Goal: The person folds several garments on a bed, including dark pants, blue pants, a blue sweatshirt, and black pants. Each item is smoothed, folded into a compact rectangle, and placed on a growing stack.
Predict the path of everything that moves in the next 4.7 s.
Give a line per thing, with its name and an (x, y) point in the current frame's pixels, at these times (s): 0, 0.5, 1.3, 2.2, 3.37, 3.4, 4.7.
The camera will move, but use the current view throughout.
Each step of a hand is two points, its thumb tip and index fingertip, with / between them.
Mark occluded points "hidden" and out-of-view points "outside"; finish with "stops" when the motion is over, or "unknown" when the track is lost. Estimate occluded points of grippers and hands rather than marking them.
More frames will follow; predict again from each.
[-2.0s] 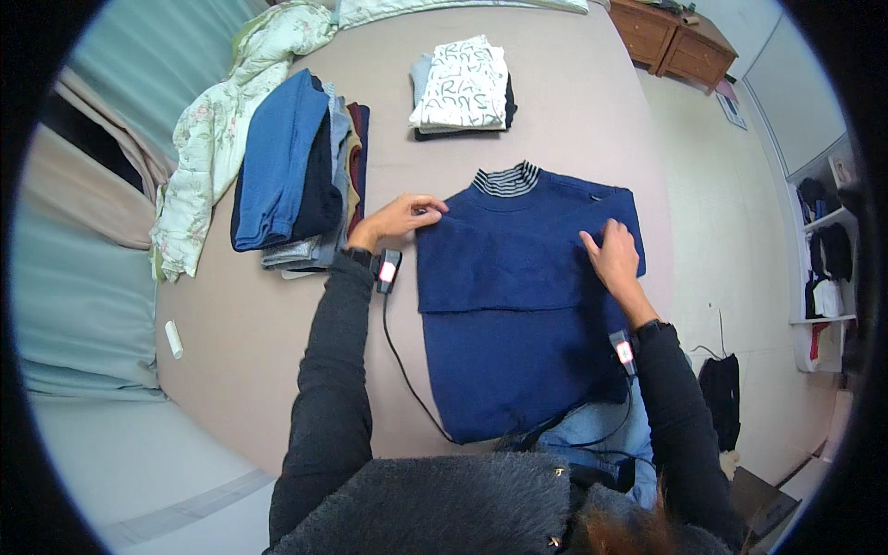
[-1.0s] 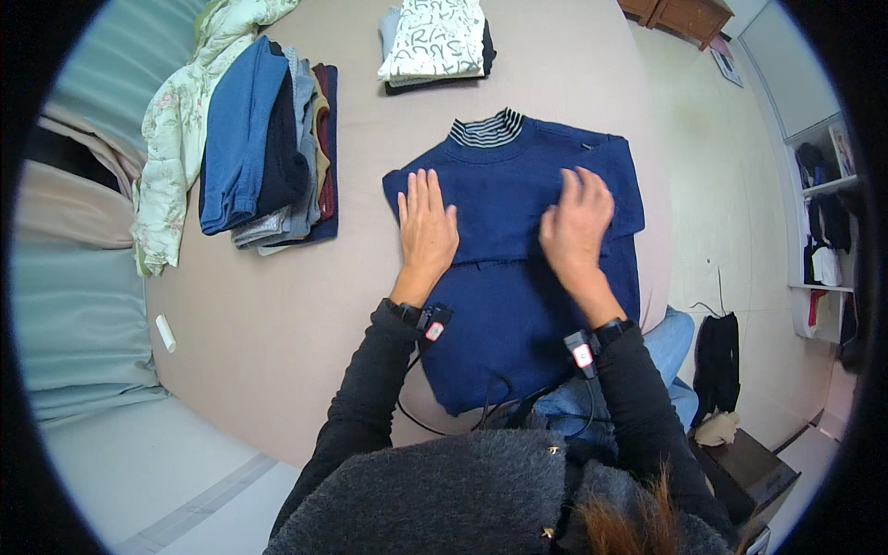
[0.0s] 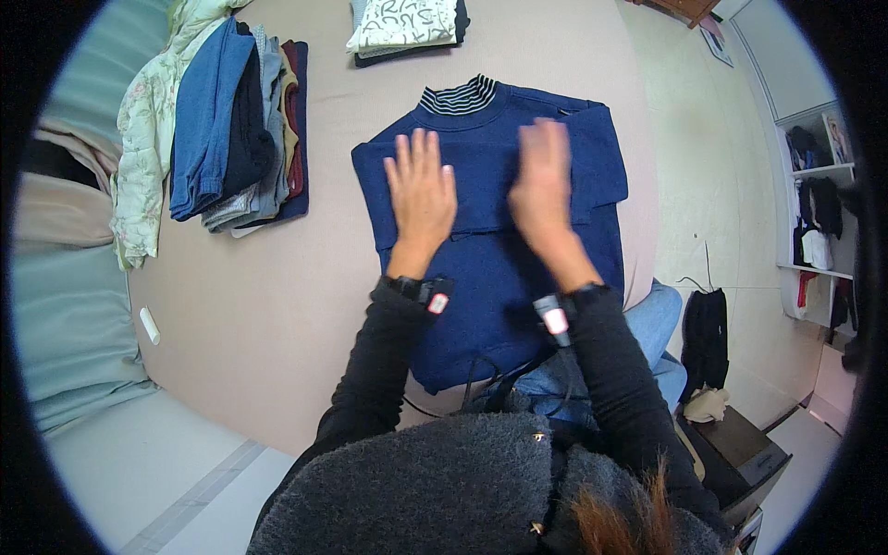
navy blue sweatshirt: (488, 236) (488, 236) (488, 236) (488, 236) (514, 239) (514, 240) (503, 239)
left hand: (446, 174)/(428, 138) (429, 189)/(413, 155) (372, 205)/(339, 186) (384, 199)/(378, 191) (512, 198)/(506, 187) (512, 199)/(507, 188) (520, 206)/(520, 187)
right hand: (535, 168)/(536, 135) (574, 178)/(575, 149) (578, 175)/(577, 146) (579, 177)/(578, 148) (578, 199)/(586, 201) (579, 199)/(586, 202) (535, 197)/(531, 198)

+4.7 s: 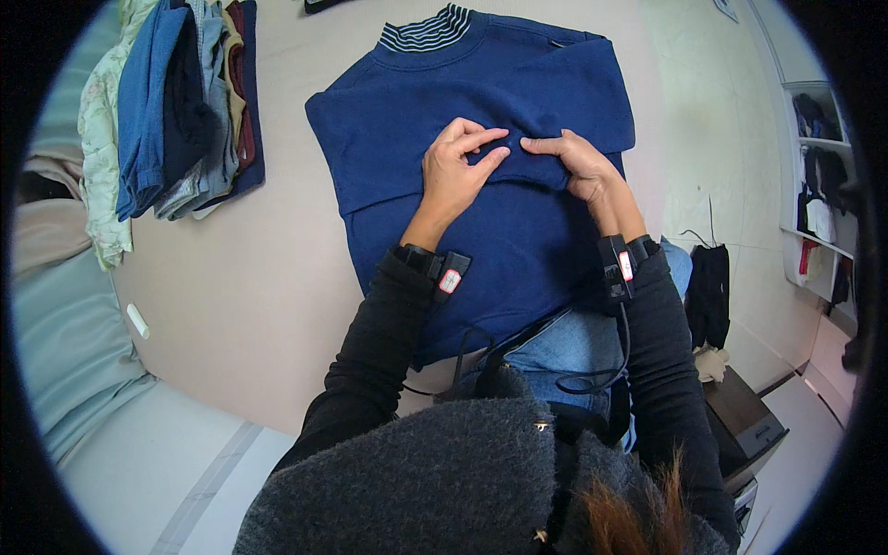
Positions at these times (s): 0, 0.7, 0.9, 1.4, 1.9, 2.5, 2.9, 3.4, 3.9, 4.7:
navy blue sweatshirt: (486, 191) (484, 194) (484, 192) (454, 193) (472, 185) (468, 179) (476, 179) (476, 179) (476, 179) (487, 183)
left hand: (504, 153)/(504, 130) (505, 155)/(499, 123) (508, 156)/(497, 116) (426, 129)/(404, 93) (389, 108)/(380, 83) (380, 102)/(354, 71) (444, 125)/(425, 82) (373, 113)/(352, 82) (374, 189)/(356, 153) (399, 310)/(370, 280)
right hand: (522, 142)/(518, 143) (540, 137)/(545, 133) (573, 148)/(584, 128) (449, 142)/(441, 102) (560, 129)/(579, 113) (551, 88)/(582, 43) (472, 114)/(467, 77) (556, 92)/(564, 60) (598, 162)/(609, 126) (625, 246)/(628, 241)

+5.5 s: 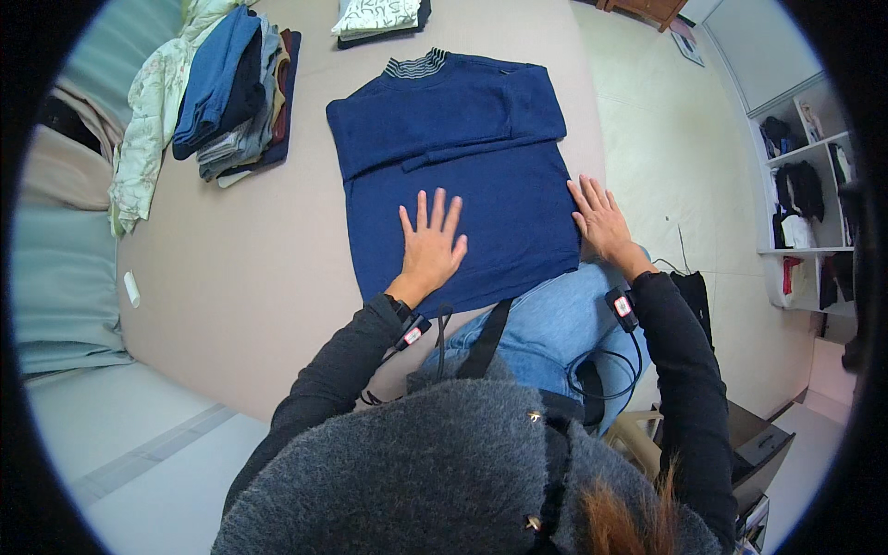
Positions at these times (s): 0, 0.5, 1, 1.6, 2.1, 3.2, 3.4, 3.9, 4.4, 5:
navy blue sweatshirt: (458, 173) (452, 168) (454, 173) (452, 182) (452, 182) (458, 192) (449, 162) (445, 149) stops
left hand: (463, 238)/(463, 202) (506, 276)/(526, 253) (455, 323)/(474, 301) (421, 286)/(434, 253) (376, 316)/(400, 301) (346, 235)/(352, 235) (338, 139)/(343, 146) (367, 122)/(357, 109) (399, 170)/(392, 136) (422, 197)/(418, 161)
right hand: (569, 214)/(569, 180) (571, 258)/(571, 251) (569, 253)/(571, 245) (548, 235)/(514, 225) (584, 255)/(561, 246) (597, 209)/(591, 214) (571, 109)/(568, 116) (524, 101)/(534, 85) (501, 133)/(500, 108) (494, 175)/(488, 144)

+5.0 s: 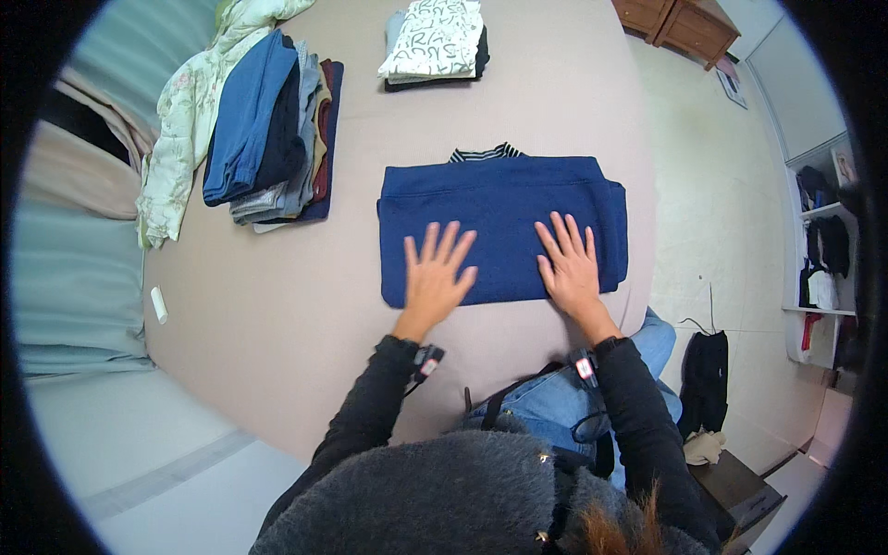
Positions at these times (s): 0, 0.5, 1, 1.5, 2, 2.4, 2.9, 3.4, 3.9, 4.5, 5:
navy blue sweatshirt: (499, 229) (499, 229) (478, 238) (195, 48) (249, 109) (251, 109) outside (606, 24) (502, 223) stops
left hand: (469, 269)/(468, 231) (379, 233)/(369, 228) (378, 216)/(380, 207) (170, 124)/(176, 117) (235, 158)/(234, 161) (240, 157)/(239, 157) unknown
right hand: (544, 254)/(541, 220) (620, 235)/(639, 221) (615, 216)/(609, 210) (496, 38)/(471, 26) (510, 227)/(500, 219) outside outside (637, 221)/(685, 183) (626, 183)/(653, 167) (496, 222)/(493, 189) (543, 197)/(548, 169)

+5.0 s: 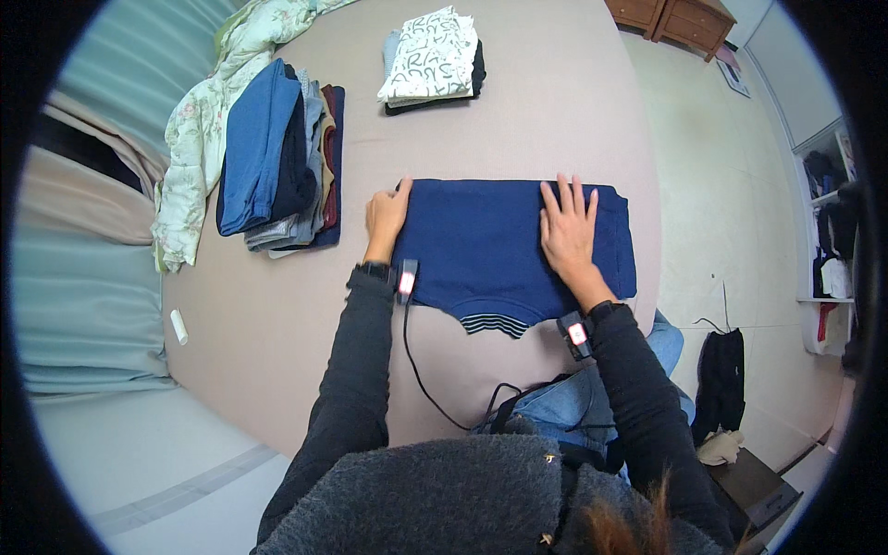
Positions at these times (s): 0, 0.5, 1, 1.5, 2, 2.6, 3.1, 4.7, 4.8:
left hand: (402, 187)/(394, 203) (412, 185)/(395, 179) (461, 241)/(444, 204) (441, 244)/(427, 211) (546, 183)/(537, 168) (546, 190)/(538, 187) (520, 223)/(524, 191) (414, 240)/(405, 229) (413, 242)/(403, 228)
right hand: (548, 211)/(551, 183) (535, 221)/(542, 189) (575, 203)/(579, 181) (523, 264)/(522, 230) (581, 189)/(583, 181) (579, 190)/(578, 175) (551, 208)/(560, 184) (604, 253)/(607, 239) (607, 254)/(609, 238)

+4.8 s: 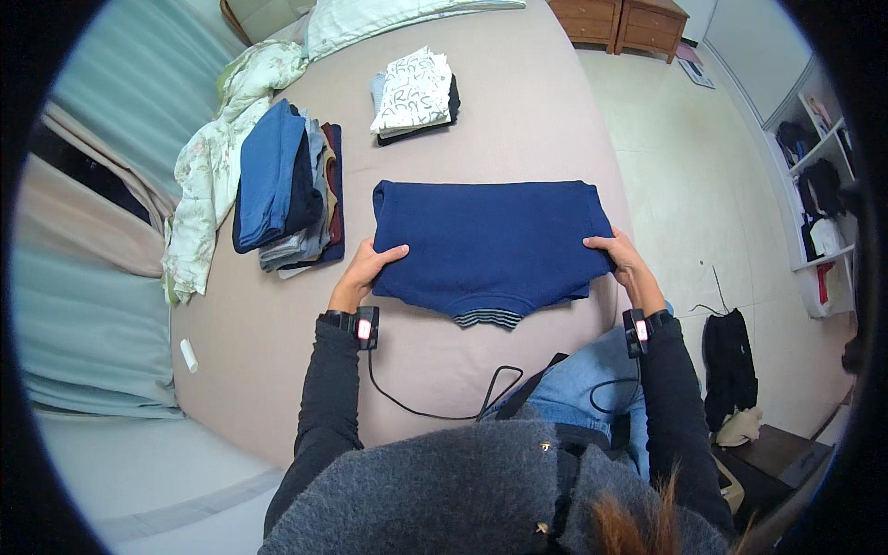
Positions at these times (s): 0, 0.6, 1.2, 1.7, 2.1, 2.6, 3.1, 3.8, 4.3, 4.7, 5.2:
navy blue sweatshirt: (488, 243) (305, 183) (267, 177) (273, 161) stops
black drawstring pants: (728, 361) (728, 361) (728, 361) (728, 361) (728, 361) (728, 361) (728, 361) (717, 360) (782, 298) (754, 301) (700, 305)
left hand: (409, 248)/(400, 241) (216, 252)/(223, 238) (255, 223)/(257, 221) (467, 266)/(468, 260) (635, 314)/(642, 302) (631, 339)/(645, 302) (620, 352)/(632, 314) (618, 355)/(627, 319) (639, 347)/(648, 319) (715, 341)/(720, 268) (664, 264)/(675, 255)
right hand: (585, 242)/(586, 231) (444, 31)/(435, 19) (525, 250)/(518, 244) outside outside (730, 316)/(742, 296) (686, 367)/(690, 364) (688, 366)/(693, 371) (780, 344)/(777, 343) (699, 327)/(702, 343) (684, 352)/(731, 347)

